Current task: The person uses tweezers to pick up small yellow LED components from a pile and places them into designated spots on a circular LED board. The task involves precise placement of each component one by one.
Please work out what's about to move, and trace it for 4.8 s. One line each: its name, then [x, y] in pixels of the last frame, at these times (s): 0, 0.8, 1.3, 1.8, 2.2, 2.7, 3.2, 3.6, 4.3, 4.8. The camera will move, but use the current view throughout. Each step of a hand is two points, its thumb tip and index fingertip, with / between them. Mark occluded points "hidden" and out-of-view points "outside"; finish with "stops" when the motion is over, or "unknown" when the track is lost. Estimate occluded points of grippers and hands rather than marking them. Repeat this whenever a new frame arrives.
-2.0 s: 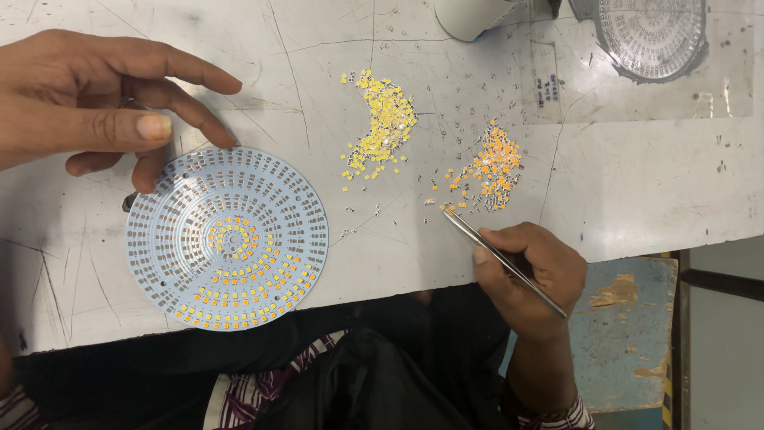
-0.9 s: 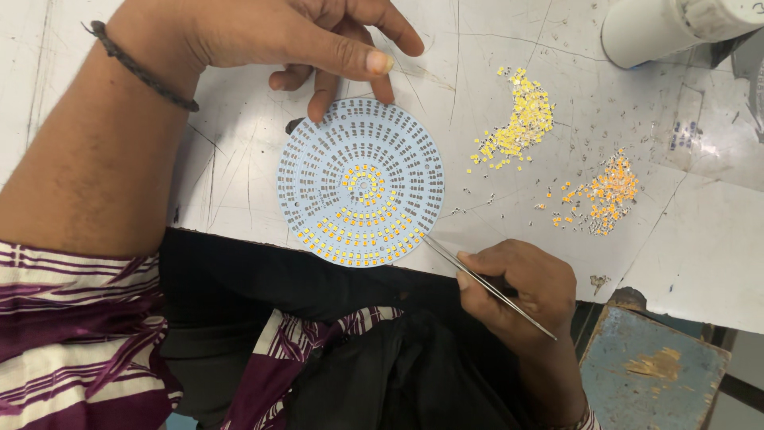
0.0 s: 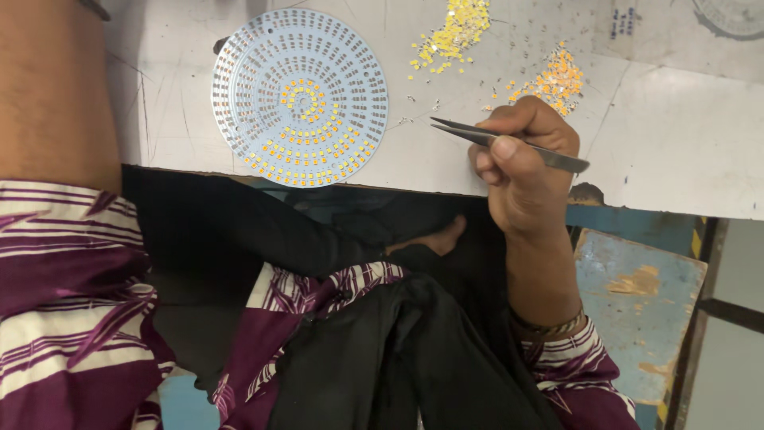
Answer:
metal tweezers: [510, 143] [530, 142] [544, 140] [525, 126] [514, 113] [505, 134] [495, 101] [569, 177] [576, 178] [566, 169]
round pale blue LED board: [300, 98] [300, 98] [300, 98] [300, 98] [285, 81] [297, 93] [309, 101] [340, 107] stops
left hand: [215, 134]/[227, 105] [290, 220]/[321, 188] [293, 218]/[316, 194] outside/[49, 29] outside outside [119, 114]/[148, 58] outside outside outside
right hand: [503, 140]/[499, 137] [526, 138]/[516, 129] [540, 138]/[525, 133] [545, 140]/[526, 139] [549, 132]/[534, 142] [539, 152]/[516, 158] [535, 124]/[513, 123] [554, 163]/[545, 160] [559, 151]/[567, 147] [547, 149]/[559, 140]

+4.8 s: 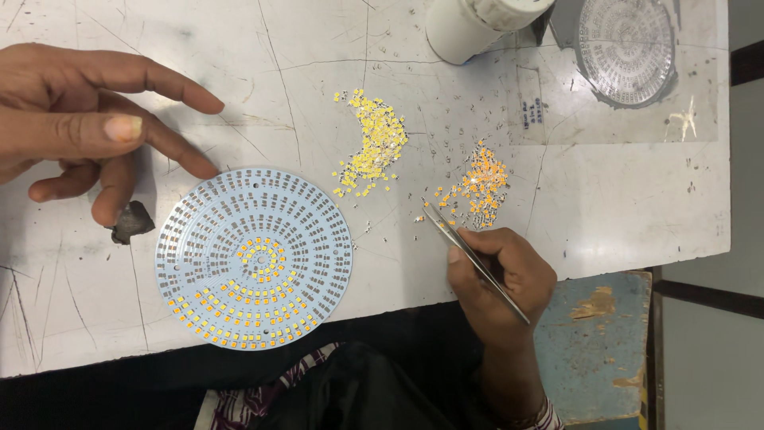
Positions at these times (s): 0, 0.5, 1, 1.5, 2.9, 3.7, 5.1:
metal tweezers: [477, 263] [470, 264] [471, 262] [361, 327] [493, 283] [358, 315] [443, 290]
tiny orange-yellow LED chip: [426, 203] [418, 206] [417, 205] [288, 283] hidden hidden hidden
tiny orange-yellow LED chip: hidden hidden hidden hidden [439, 224] [288, 275] hidden
left hand: [150, 122]/[197, 103] [148, 126]/[195, 105] [154, 127]/[202, 107] [132, 137]/[187, 112] [148, 125]/[192, 103] [135, 148]/[183, 114] [154, 129]/[196, 110]
right hand: [457, 246]/[466, 235] [449, 248]/[458, 234] [450, 246]/[458, 232] [337, 315]/[344, 304] [473, 263]/[481, 256] [328, 303]/[330, 288] [420, 277]/[429, 266]

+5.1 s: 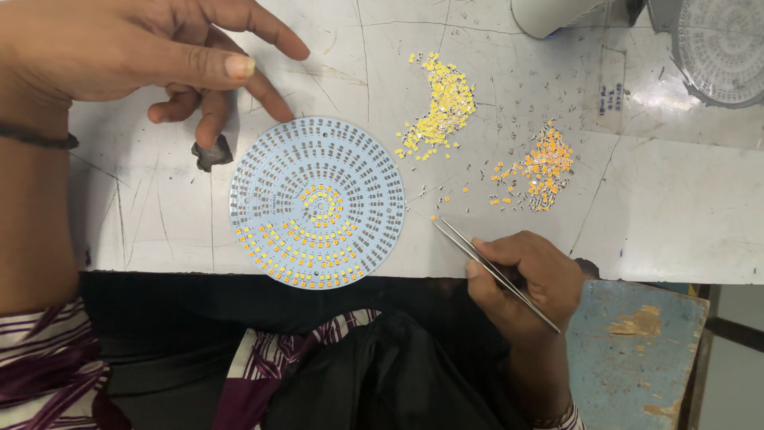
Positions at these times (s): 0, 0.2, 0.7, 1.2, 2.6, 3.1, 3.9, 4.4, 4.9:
metal tweezers: [497, 276] [492, 275] [493, 279] [435, 295] [467, 303] [521, 270] [502, 270] [426, 316] [486, 273]
tiny orange-yellow LED chip: [433, 219] [430, 219] [430, 223] [375, 236] hidden hidden hidden hidden hidden
tiny orange-yellow LED chip: hidden hidden hidden hidden hidden [488, 204] [444, 205] [366, 262] hidden
left hand: [246, 63]/[283, 53] [244, 68]/[288, 52] [242, 68]/[280, 48] [250, 74]/[275, 49] [246, 81]/[279, 53] [245, 68]/[281, 53] [247, 74]/[289, 53] [240, 76]/[276, 52] [245, 72]/[288, 50]
right hand: [474, 259]/[486, 249] [469, 260]/[479, 248] [464, 258]/[476, 250] [414, 274]/[423, 271] [445, 279]/[459, 273] [499, 245]/[506, 238] [476, 247]/[489, 244] [402, 293]/[413, 290] [462, 250]/[475, 250]

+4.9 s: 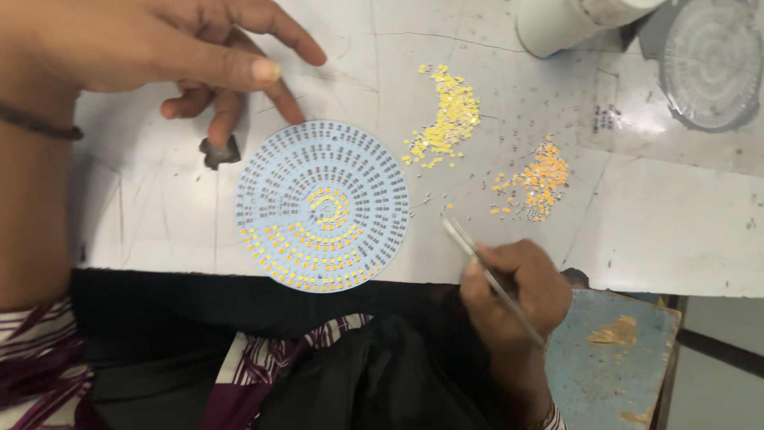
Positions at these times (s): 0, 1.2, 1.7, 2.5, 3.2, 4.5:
metal tweezers: [494, 282] [498, 279] [503, 279] [442, 320] [548, 284] [515, 295]
tiny orange-yellow LED chip: [450, 207] [442, 220] [446, 218] [380, 264] hidden hidden
tiny orange-yellow LED chip: hidden hidden hidden hidden [500, 213] [453, 239]
right hand: [471, 258]/[484, 259] [477, 262]/[488, 252] [482, 259]/[492, 250] [419, 296]/[429, 293] [527, 258]/[537, 256] [486, 275]/[503, 269]

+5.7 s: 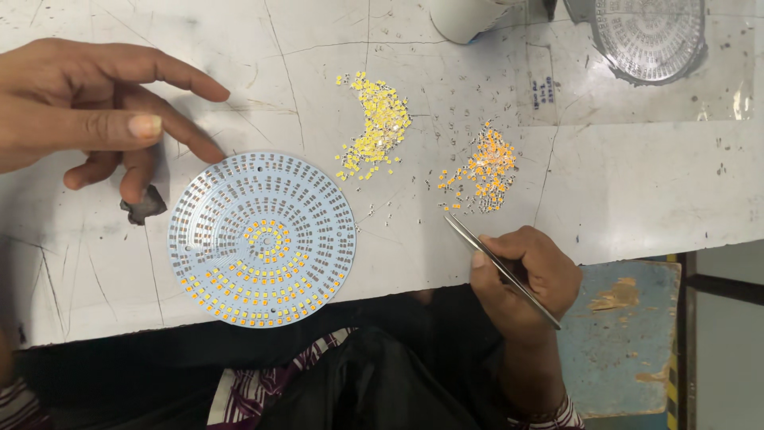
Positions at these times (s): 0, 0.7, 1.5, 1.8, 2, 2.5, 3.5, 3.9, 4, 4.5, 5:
metal tweezers: [503, 271] [500, 267] [413, 297] [442, 295] [570, 227] [473, 273] [474, 280] [416, 294] [428, 285] [428, 275] [452, 281]
tiny orange-yellow LED chip: [446, 208] [443, 210] [337, 266] hidden hidden hidden hidden hidden hidden hidden hidden
tiny orange-yellow LED chip: hidden hidden hidden hidden hidden [411, 233] [413, 231] [338, 261] [348, 259] [348, 255] hidden
right hand: [479, 248]/[489, 246] [478, 243]/[487, 240] [383, 289]/[386, 272] [420, 277]/[431, 263] [545, 205]/[554, 206] [452, 250]/[464, 247] [450, 262]/[459, 256] [387, 287]/[393, 272] [395, 284]/[400, 265] [400, 278]/[401, 258] [425, 272]/[430, 257]

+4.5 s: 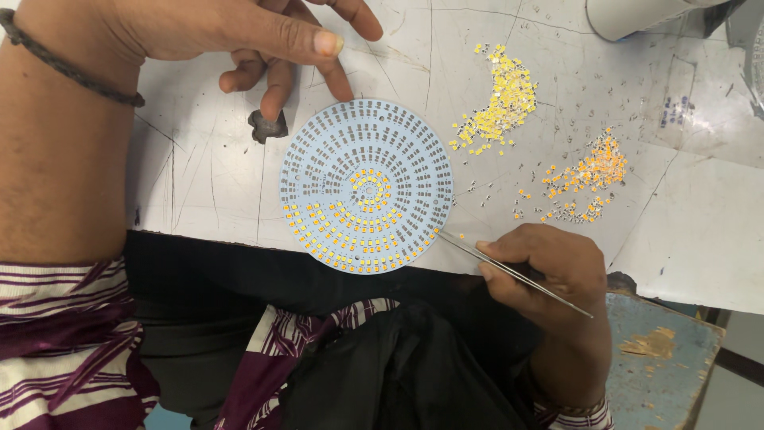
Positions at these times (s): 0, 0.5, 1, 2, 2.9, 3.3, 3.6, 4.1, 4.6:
metal tweezers: [516, 274] [539, 286] [535, 284] [533, 260] [536, 258] [515, 257] [531, 261] [528, 265] [483, 272]
tiny yellow LED chip: hidden hidden hidden hidden hidden hidden [457, 207] [460, 206] [405, 221]
left hand: [333, 45]/[357, 25] [324, 43]/[360, 30] [329, 45]/[358, 24] [326, 52]/[361, 25] [321, 51]/[359, 27] [323, 52]/[360, 27] [322, 52]/[360, 27] [330, 50]/[360, 26] [316, 55]/[355, 33]
right hand: [483, 268]/[491, 249] [509, 270]/[522, 257] [505, 269]/[517, 255] [504, 254]/[509, 235] [502, 242]/[510, 228] [490, 245]/[499, 227] [508, 247]/[516, 230] [502, 250]/[511, 235] [459, 258]/[466, 246]

